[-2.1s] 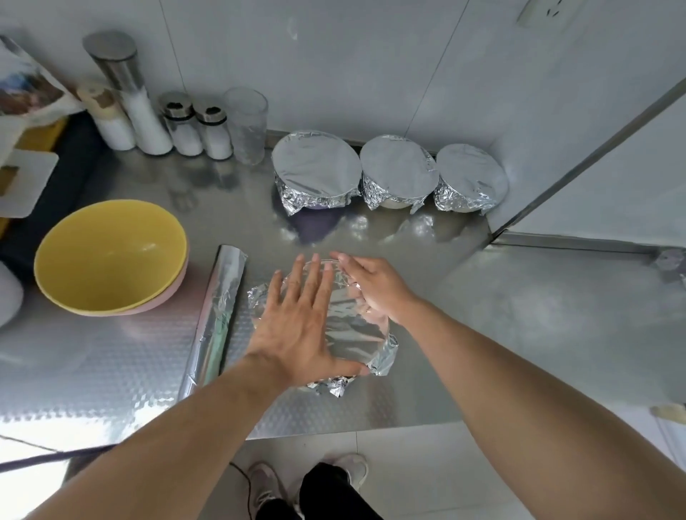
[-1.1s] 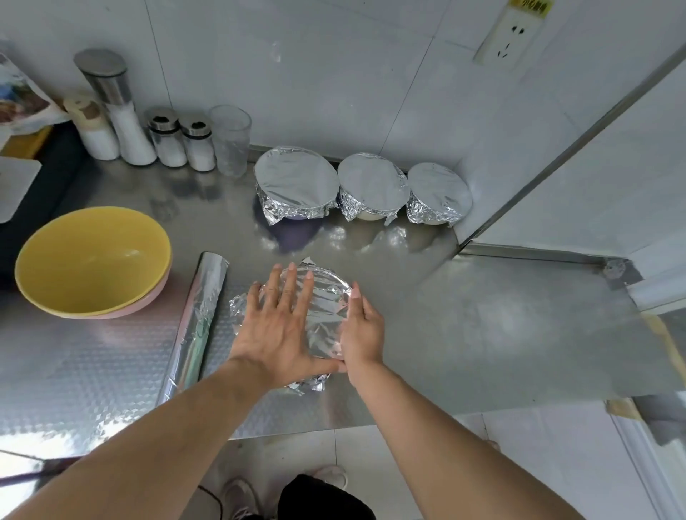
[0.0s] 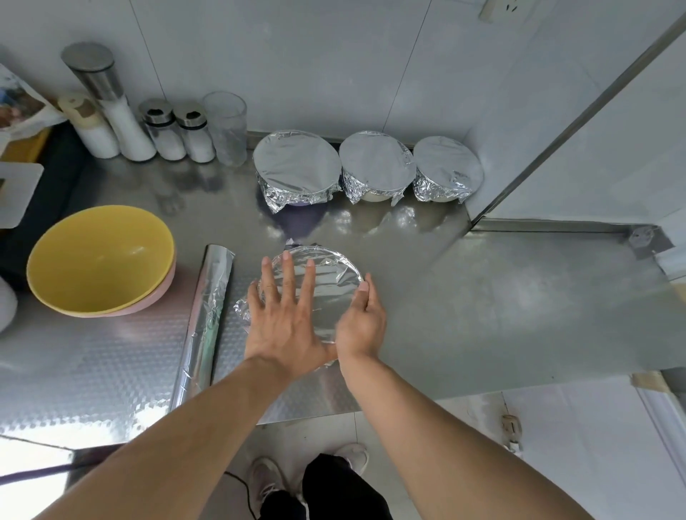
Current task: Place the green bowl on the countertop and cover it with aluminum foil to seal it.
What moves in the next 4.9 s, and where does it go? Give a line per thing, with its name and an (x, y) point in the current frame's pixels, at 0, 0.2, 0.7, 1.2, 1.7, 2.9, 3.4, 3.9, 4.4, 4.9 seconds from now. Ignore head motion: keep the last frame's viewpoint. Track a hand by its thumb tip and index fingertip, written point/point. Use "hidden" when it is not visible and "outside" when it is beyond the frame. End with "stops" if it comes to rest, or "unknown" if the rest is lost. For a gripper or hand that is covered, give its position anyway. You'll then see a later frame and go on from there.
foil-covered green bowl: (315, 302) (317, 301) (315, 308) (315, 302) (313, 300) (311, 302) (266, 252) (211, 177) (188, 181) (203, 179)
left hand: (346, 333)/(306, 258) (349, 340)/(305, 256) (307, 369)/(301, 260) (328, 353)/(299, 256) (332, 348)/(302, 255) (271, 269)/(264, 276) (210, 224)/(206, 223) (218, 203)/(182, 150) (190, 219)/(150, 166) (199, 214)/(170, 175)
right hand: (366, 284)/(366, 274) (367, 282)/(358, 279) (313, 248)/(305, 255) (324, 242)/(325, 263) (348, 258)/(334, 273) (356, 297)/(348, 301) (309, 253)/(305, 257) (260, 183)/(258, 186) (228, 176)/(223, 179) (229, 175)/(226, 178)

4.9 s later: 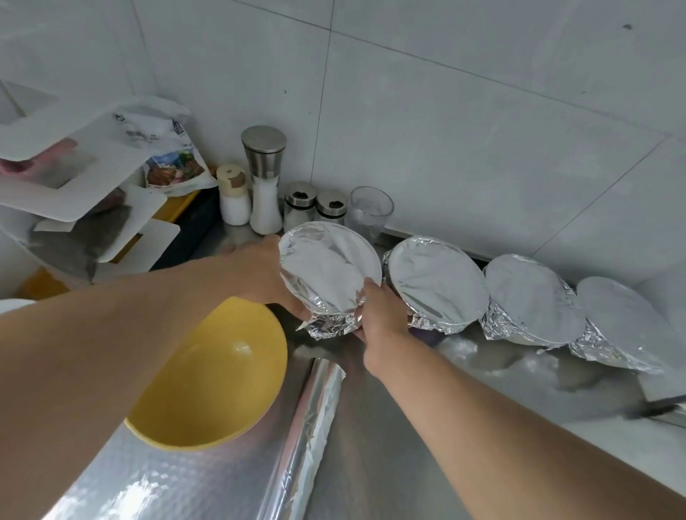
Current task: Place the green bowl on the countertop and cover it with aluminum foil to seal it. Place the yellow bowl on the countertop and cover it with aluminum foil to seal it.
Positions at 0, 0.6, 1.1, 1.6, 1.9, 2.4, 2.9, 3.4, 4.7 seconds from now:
yellow bowl: (212, 375) (209, 377) (169, 377) (487, 505) outside outside hidden hidden hidden
aluminum foil roll: (305, 442) (305, 442) (305, 442) (286, 497) (286, 480) (287, 485) (374, 512) outside (335, 513)
left hand: (320, 321)/(295, 261) (243, 288)/(222, 262) (123, 311)/(111, 304) (314, 500)/(287, 514) (312, 514)/(279, 465) outside outside unknown
right hand: (360, 278)/(353, 278) (288, 336)/(312, 338) (287, 331)/(283, 328) (526, 500)/(510, 502) outside outside outside outside outside

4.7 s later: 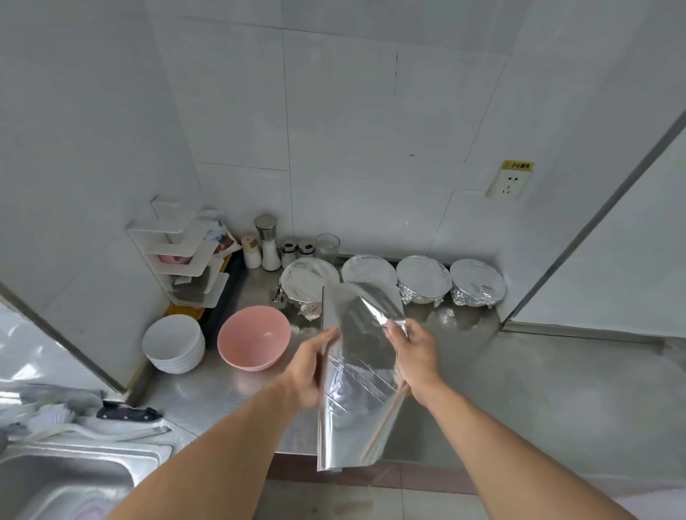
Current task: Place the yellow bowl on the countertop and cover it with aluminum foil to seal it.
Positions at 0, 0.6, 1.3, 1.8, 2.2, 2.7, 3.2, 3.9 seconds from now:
aluminum foil roll: (326, 377) (357, 376) (356, 392) (339, 394) (333, 379) (330, 383) (351, 385) (370, 389)
aluminum foil sheet: (364, 370) (407, 372) (433, 389) (417, 394) (394, 407) (384, 400) (419, 389) (424, 388)
left hand: (341, 330)/(363, 343) (369, 332)/(391, 345) (373, 351)/(381, 363) (360, 354)/(359, 368) (364, 352)/(351, 349) (377, 331)/(369, 327) (390, 293)/(380, 294) (391, 287)/(388, 309)
right hand: (388, 321)/(389, 335) (449, 320)/(446, 335) (493, 333)/(488, 343) (481, 353)/(477, 367) (386, 308)/(390, 286) (371, 309)/(369, 294) (390, 303)/(395, 308) (402, 299)/(409, 301)

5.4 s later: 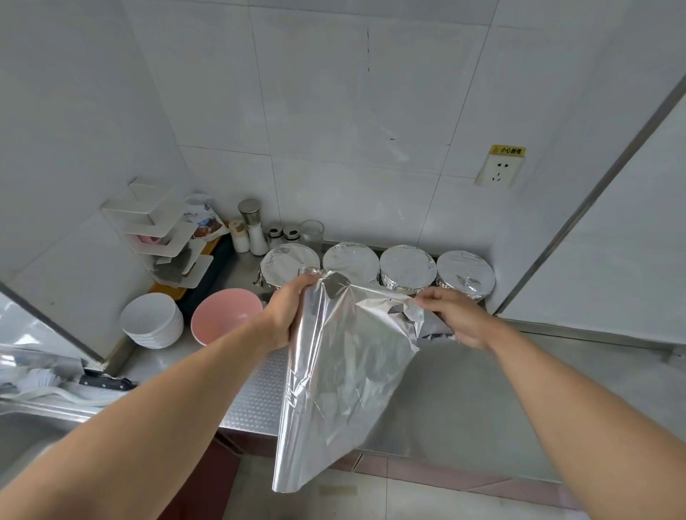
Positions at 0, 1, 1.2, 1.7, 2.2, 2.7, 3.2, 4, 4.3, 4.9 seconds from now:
aluminum foil roll: (297, 381) (268, 368) (263, 365) (262, 361) (274, 356) (272, 366) (268, 355) (281, 332) (282, 328) (268, 313)
aluminum foil sheet: (355, 362) (363, 373) (364, 370) (354, 360) (364, 347) (366, 356) (365, 347) (383, 338) (387, 338) (407, 324)
left hand: (319, 277)/(332, 298) (295, 288)/(306, 308) (294, 283)/(303, 310) (279, 278)/(298, 306) (271, 279)/(287, 305) (287, 304)/(290, 323) (299, 297)/(304, 317) (283, 281)/(298, 299) (271, 280)/(291, 300) (248, 274)/(270, 288)
right hand: (409, 303)/(412, 304) (427, 298)/(418, 316) (423, 299)/(425, 321) (424, 302)/(425, 325) (426, 295)/(423, 322) (421, 316)/(420, 323) (428, 308)/(430, 313) (435, 302)/(443, 316) (437, 306)/(445, 315) (465, 297)/(479, 309)

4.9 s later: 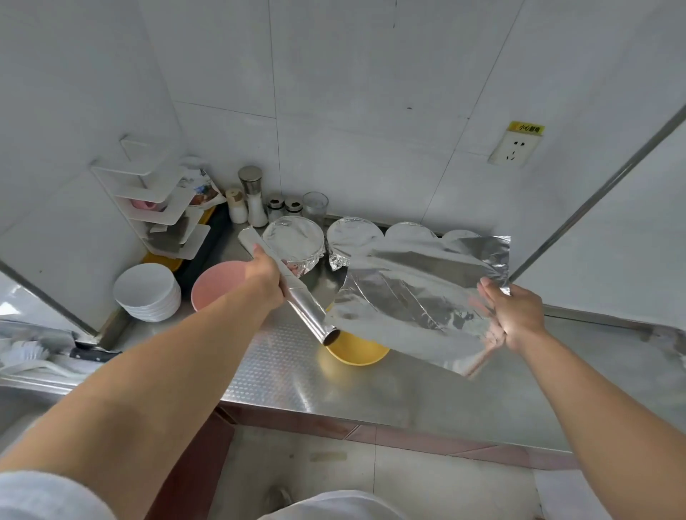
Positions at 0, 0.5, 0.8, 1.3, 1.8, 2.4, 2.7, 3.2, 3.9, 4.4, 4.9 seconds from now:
aluminum foil roll: (290, 287) (287, 302) (287, 344) (277, 359) (276, 345) (292, 382) stops
aluminum foil sheet: (420, 302) (443, 298) (429, 301) (390, 316) (375, 332) (377, 323) (365, 316) (375, 284) (385, 292) (386, 309) (380, 296)
left hand: (259, 246)/(281, 262) (289, 255)/(295, 274) (308, 314)/(293, 305) (290, 320)/(287, 327) (292, 323)/(288, 313) (300, 258)/(308, 292) (310, 262)/(311, 271) (307, 244)/(306, 253) (313, 248)/(302, 220) (323, 259)/(332, 249) (319, 254)/(322, 247)
right hand: (482, 277)/(494, 289) (508, 274)/(509, 296) (487, 282)/(489, 300) (451, 289)/(448, 305) (439, 297)/(437, 310) (437, 290)/(435, 309) (442, 276)/(437, 289) (448, 268)/(454, 262) (465, 271)/(489, 239) (466, 289)/(454, 269) (459, 274)/(453, 267)

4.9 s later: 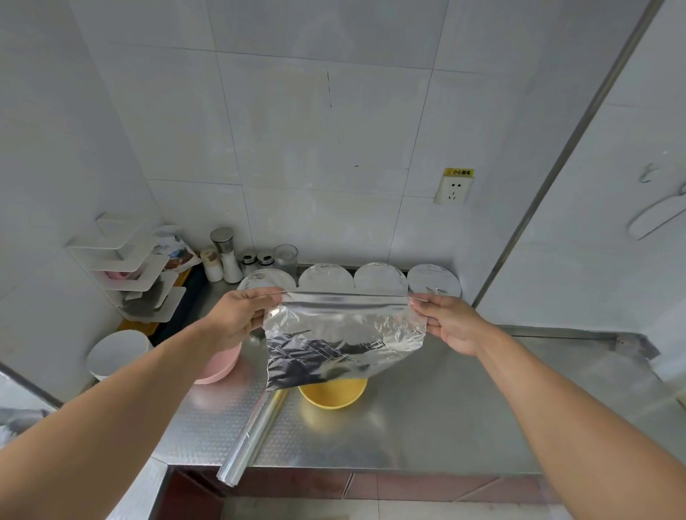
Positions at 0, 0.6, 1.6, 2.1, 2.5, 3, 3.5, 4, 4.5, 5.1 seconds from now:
aluminum foil sheet: (342, 336) (331, 338) (337, 338) (326, 333) (343, 343) (370, 347) (333, 359) (343, 357) (341, 361) (344, 364)
left hand: (280, 303)/(284, 296) (273, 291)/(269, 304) (263, 307)/(261, 312) (354, 285)/(349, 294) (321, 321)/(322, 320) (248, 348)/(252, 346) (342, 300)/(313, 325) (292, 298)/(298, 303) (290, 295)/(289, 280) (298, 303)/(302, 305)
right hand: (411, 306)/(406, 300) (401, 285)/(402, 293) (393, 273)/(393, 281) (363, 274)/(367, 283) (383, 268)/(387, 280) (394, 263)/(395, 267) (364, 273)/(368, 288) (383, 308)/(389, 301) (387, 312)/(384, 292) (391, 305)/(389, 302)

